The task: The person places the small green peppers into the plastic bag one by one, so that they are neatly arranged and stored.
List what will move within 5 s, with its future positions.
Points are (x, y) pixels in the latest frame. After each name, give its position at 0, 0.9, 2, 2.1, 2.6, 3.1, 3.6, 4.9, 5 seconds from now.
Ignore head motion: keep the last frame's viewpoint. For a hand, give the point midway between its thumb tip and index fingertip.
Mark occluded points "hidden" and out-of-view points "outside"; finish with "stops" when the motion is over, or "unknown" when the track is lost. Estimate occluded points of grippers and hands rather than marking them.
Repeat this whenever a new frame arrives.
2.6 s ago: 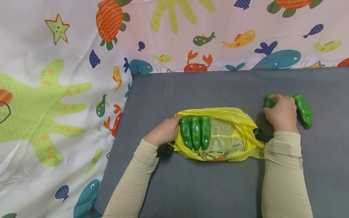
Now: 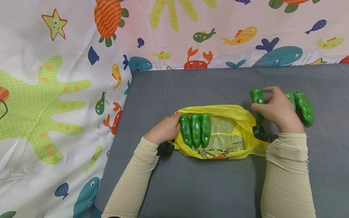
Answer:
small green pepper: (259, 105) (238, 111) (221, 124) (221, 124) (218, 126) (217, 129) stops
right hand: (260, 97) (236, 102) (219, 118) (219, 118) (217, 120) (215, 119) (214, 119) (223, 115) (225, 113)

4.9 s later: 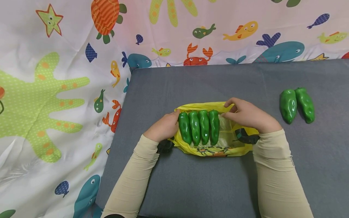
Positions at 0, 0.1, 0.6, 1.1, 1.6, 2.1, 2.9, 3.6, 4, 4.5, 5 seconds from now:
small green pepper: (288, 105) (288, 105) (288, 105) (288, 105) (288, 105) (288, 100) (282, 102) (271, 108) (264, 111) (264, 111) (269, 107)
right hand: (223, 112) (225, 110) (239, 102) (259, 95) (278, 92) (284, 94) (281, 97) (271, 101) (264, 103) (264, 103) (270, 98)

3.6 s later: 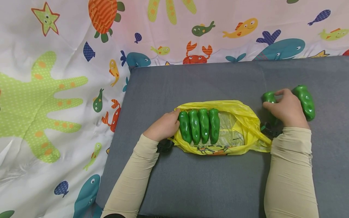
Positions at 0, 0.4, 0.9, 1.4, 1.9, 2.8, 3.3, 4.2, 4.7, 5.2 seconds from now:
small green pepper: (271, 106) (265, 109) (264, 109) (270, 105) (253, 108) (230, 118) (225, 123) stops
right hand: (272, 99) (264, 102) (264, 101) (270, 96) (253, 98) (228, 112) (225, 114) (224, 112) (228, 110) (247, 100)

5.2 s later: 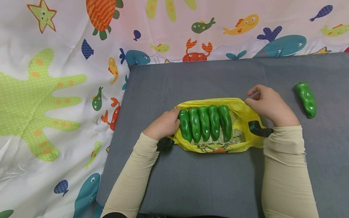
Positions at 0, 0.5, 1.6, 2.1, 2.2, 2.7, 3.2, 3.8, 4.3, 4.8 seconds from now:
small green pepper: (307, 99) (307, 99) (304, 99) (302, 98) (302, 99) (303, 100) (298, 104) (286, 105) (278, 101) (260, 99)
right hand: (248, 98) (278, 92) (309, 90) (304, 95) (303, 95) (304, 98) (301, 103) (288, 102) (277, 100) (261, 94)

